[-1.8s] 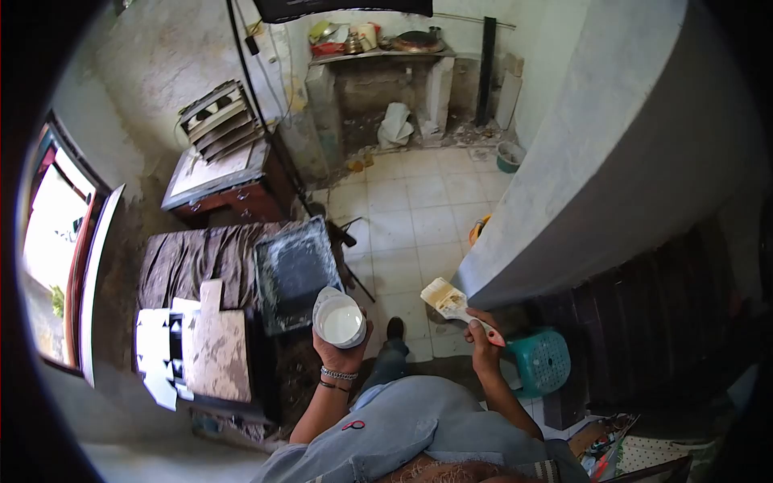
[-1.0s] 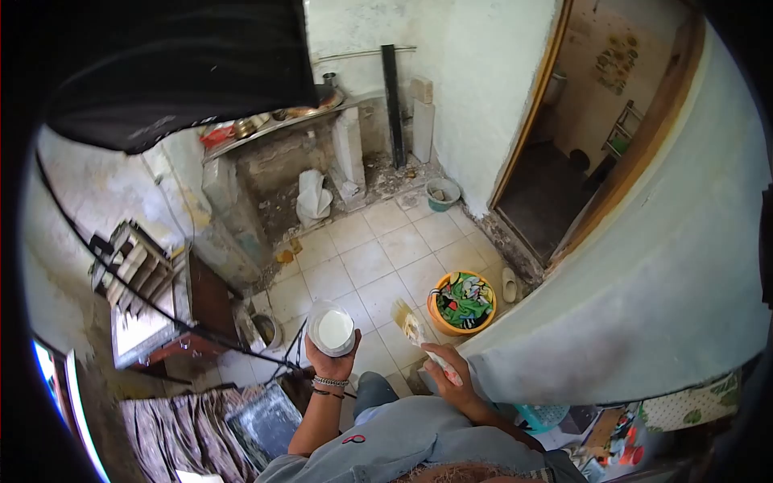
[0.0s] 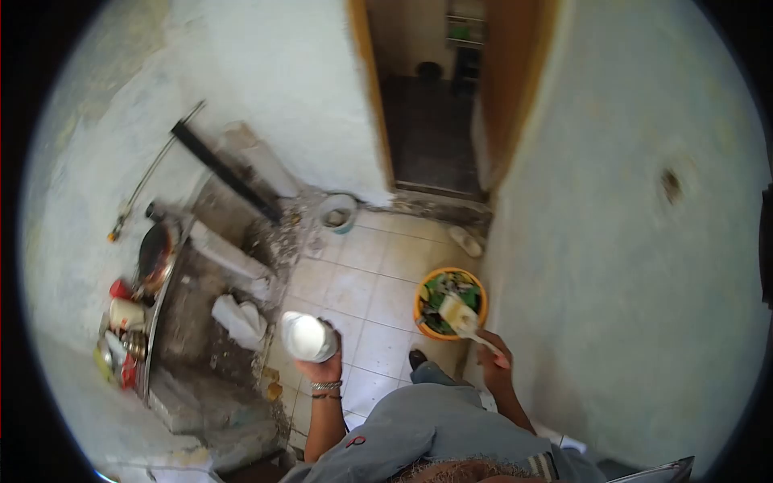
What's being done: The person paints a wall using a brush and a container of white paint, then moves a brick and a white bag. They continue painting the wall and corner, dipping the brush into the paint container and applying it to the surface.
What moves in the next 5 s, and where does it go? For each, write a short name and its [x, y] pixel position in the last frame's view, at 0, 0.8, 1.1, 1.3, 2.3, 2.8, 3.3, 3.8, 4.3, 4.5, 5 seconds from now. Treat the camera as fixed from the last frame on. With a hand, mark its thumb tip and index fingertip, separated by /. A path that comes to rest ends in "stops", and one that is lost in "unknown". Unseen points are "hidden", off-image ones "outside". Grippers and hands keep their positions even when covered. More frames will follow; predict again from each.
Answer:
white paint container: [308, 337] [253, 234] [228, 204] [223, 191] [212, 167] [213, 161] [212, 160] [209, 156] [214, 153] [217, 159] [225, 151]
paintbrush with pink-tipped handle: [467, 325] [328, 166] [266, 109] [255, 80] [232, 27] outside [239, 39] outside outside outside [249, 6]
left hand: [289, 340]/[305, 320] [238, 239]/[251, 227] [215, 208]/[227, 197] [210, 196]/[221, 186] [201, 171]/[211, 163] [203, 164]/[213, 155] [202, 163]/[212, 155] [199, 159]/[209, 151] [204, 156]/[214, 148] [206, 162]/[217, 155] unknown
right hand: [479, 347]/[477, 333] [339, 166]/[340, 163] [271, 111]/[271, 105] [260, 82]/[259, 76] [233, 28]/[235, 24] outside [241, 39]/[240, 35] [257, 7]/[250, 3] outside outside [251, 10]/[250, 6]

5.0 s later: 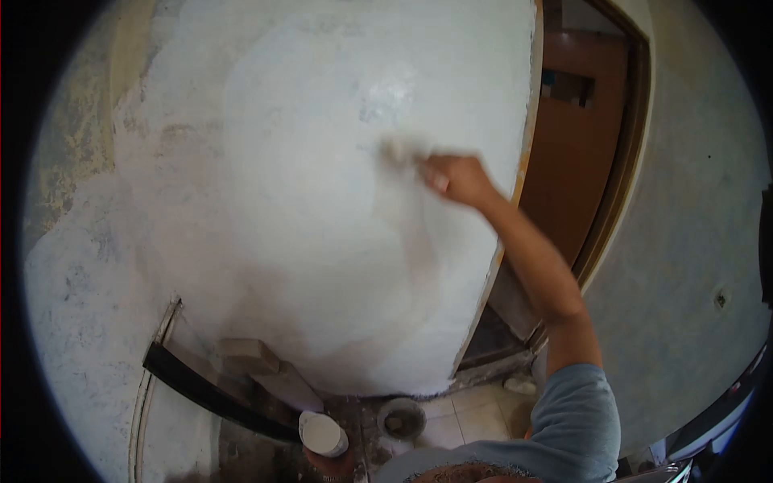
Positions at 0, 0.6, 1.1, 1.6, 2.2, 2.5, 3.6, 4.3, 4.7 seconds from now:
white paint container: [340, 435] [369, 418] [412, 400] [416, 402] [399, 389] [364, 368] [262, 310] [255, 360] [244, 369]
paintbrush with pink-tipped handle: [413, 161] [435, 345] [461, 344] [447, 368] [448, 368] [417, 346] [283, 262] [236, 188] [241, 202]
right hand: [423, 175]/[414, 161] [439, 350]/[436, 341] [486, 331]/[475, 333] [451, 361]/[448, 362] [467, 370]/[452, 363] [441, 353]/[422, 345] [293, 240]/[295, 247] [239, 181]/[242, 181] [211, 51]/[215, 50]

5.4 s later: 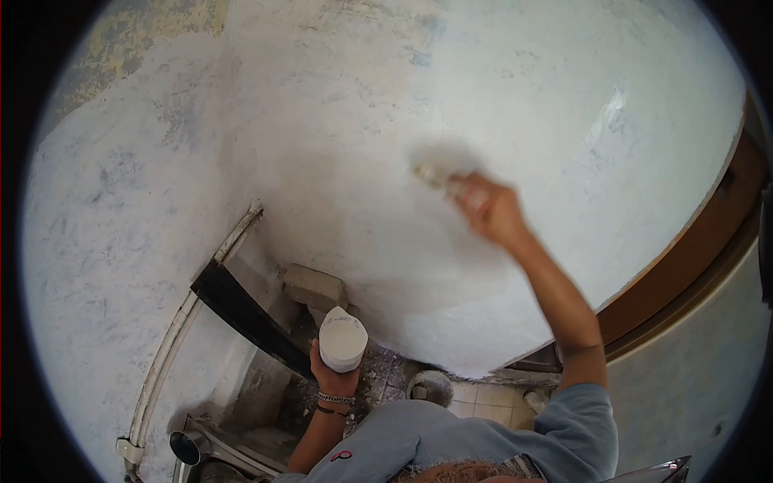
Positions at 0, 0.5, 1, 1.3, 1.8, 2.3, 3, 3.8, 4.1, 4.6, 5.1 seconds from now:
white paint container: [342, 341] [339, 344] [327, 349] [313, 354] [307, 367] [297, 374] [291, 361] [311, 351] [311, 353] [292, 368] [283, 374]
paintbrush with pink-tipped handle: [444, 184] [429, 244] [398, 180] [377, 138] [355, 141] [357, 285] outside hidden [381, 128] [332, 127] [338, 281]
left hand: [313, 342]/[331, 327] [310, 346]/[327, 331] [297, 352]/[314, 336] [287, 360]/[301, 343] [281, 375]/[295, 357] [273, 386]/[285, 366] [268, 375]/[278, 355] [284, 360]/[297, 341] [285, 361]/[298, 343] [270, 379]/[280, 360] [261, 383]/[270, 364]
right hand: [454, 195]/[453, 181] [433, 264]/[433, 249] outside [385, 157]/[366, 151] [347, 144]/[345, 129] [355, 301]/[352, 300] outside unknown

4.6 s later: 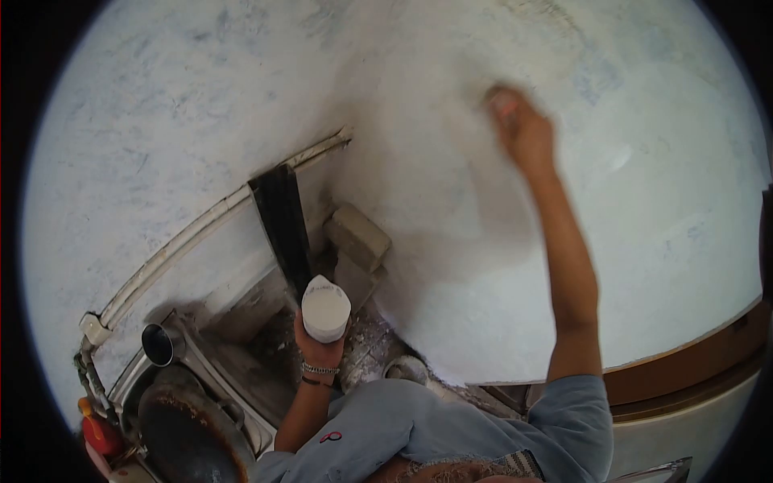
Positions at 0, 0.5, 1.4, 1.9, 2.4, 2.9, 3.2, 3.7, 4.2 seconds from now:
white paint container: [325, 309] [311, 310] [306, 323] [349, 354] [387, 454] outside outside [332, 481] [326, 466]
paintbrush with pink-tipped handle: [502, 106] [405, 242] [396, 195] [442, 305] [457, 361] [453, 400] [436, 374] [388, 258] [387, 245]
left hand: [297, 312]/[314, 295] [283, 312]/[300, 295] [280, 323]/[298, 307] [321, 354]/[340, 338] [367, 459]/[376, 436] outside/[362, 471] outside/[346, 482] [310, 479]/[316, 461] [297, 469]/[305, 445]
right hand: [495, 109]/[495, 95] [405, 247]/[401, 239] [400, 199]/[402, 189] [440, 299]/[436, 291] [444, 350]/[440, 351] [449, 402]/[451, 404] [428, 377]/[430, 378] [381, 261]/[388, 248] [376, 252]/[383, 240]

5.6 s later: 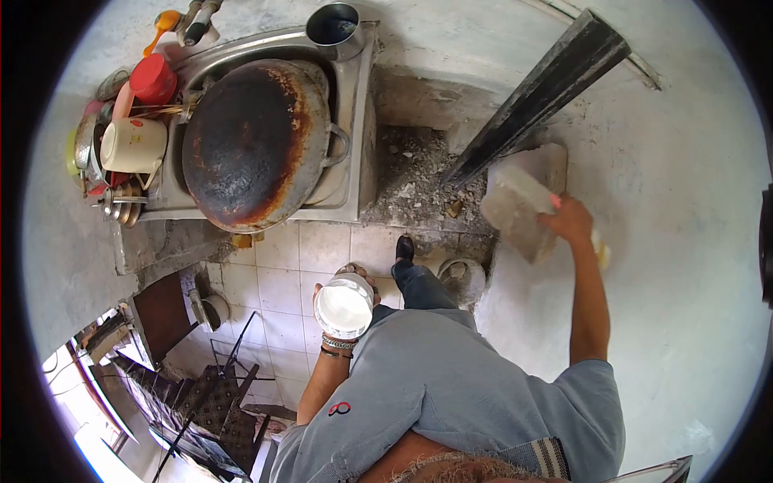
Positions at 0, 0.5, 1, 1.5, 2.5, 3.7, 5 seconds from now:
white paint container: [343, 307] [311, 340] [316, 326] [331, 314] [335, 311] [234, 414] [213, 377]
paintbrush with pink-tipped handle: [587, 235] [461, 194] [522, 229] [558, 189] [557, 212] [298, 273] [180, 203]
small broken grey brick: [521, 214] [428, 204] [404, 196] stops
long white concrete block: [537, 165] [537, 165] [537, 165] [530, 172] [517, 187] [303, 250] [211, 213]
left hand: [315, 286]/[347, 269] [283, 326]/[308, 305] [295, 309]/[316, 291] [311, 294]/[334, 277] [305, 292]/[334, 277] [221, 412]/[222, 396] [210, 383]/[206, 366]
right hand: [542, 219]/[561, 206] [443, 202]/[459, 197] [510, 225]/[515, 224] [546, 188]/[561, 190] [530, 203]/[547, 192] [281, 289]/[275, 263] [180, 217]/[170, 218]

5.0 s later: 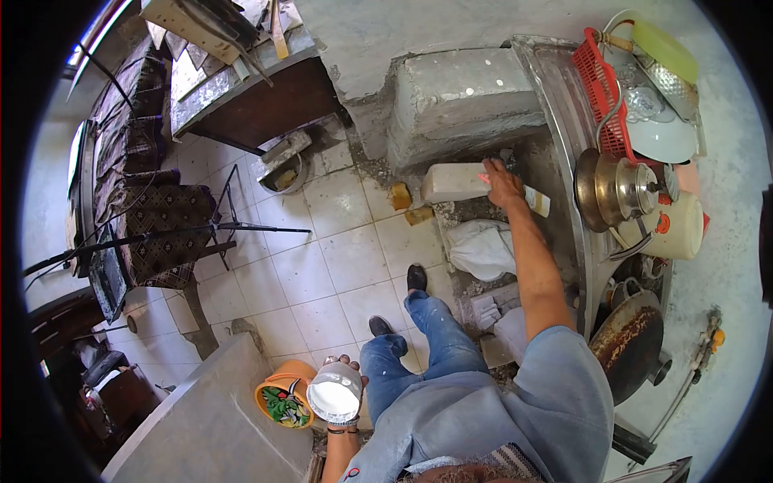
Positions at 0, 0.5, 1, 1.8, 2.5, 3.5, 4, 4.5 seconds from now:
white paint container: [335, 391] [342, 381] [347, 374] [337, 376] [337, 365] [451, 448] [505, 478] outside
paintbrush with pink-tipped handle: [523, 196] [518, 181] [522, 177] [529, 213] [463, 237] [440, 430] [431, 471] [385, 464]
long white concrete block: [459, 182] [459, 166] [456, 171] [461, 206] [456, 179] stops
left hand: [306, 380]/[330, 360] [313, 365]/[339, 347] [320, 355]/[348, 340] [308, 359]/[336, 343] [306, 342]/[341, 329] [447, 441]/[471, 444] [516, 474]/[523, 473] [549, 473]/[541, 482]
right hand: [497, 190]/[486, 162] [496, 165]/[492, 139] [491, 173]/[488, 149] [497, 214]/[488, 187] [461, 234]/[467, 226] [393, 453]/[398, 454] [432, 476]/[429, 471] [388, 469]/[386, 468]

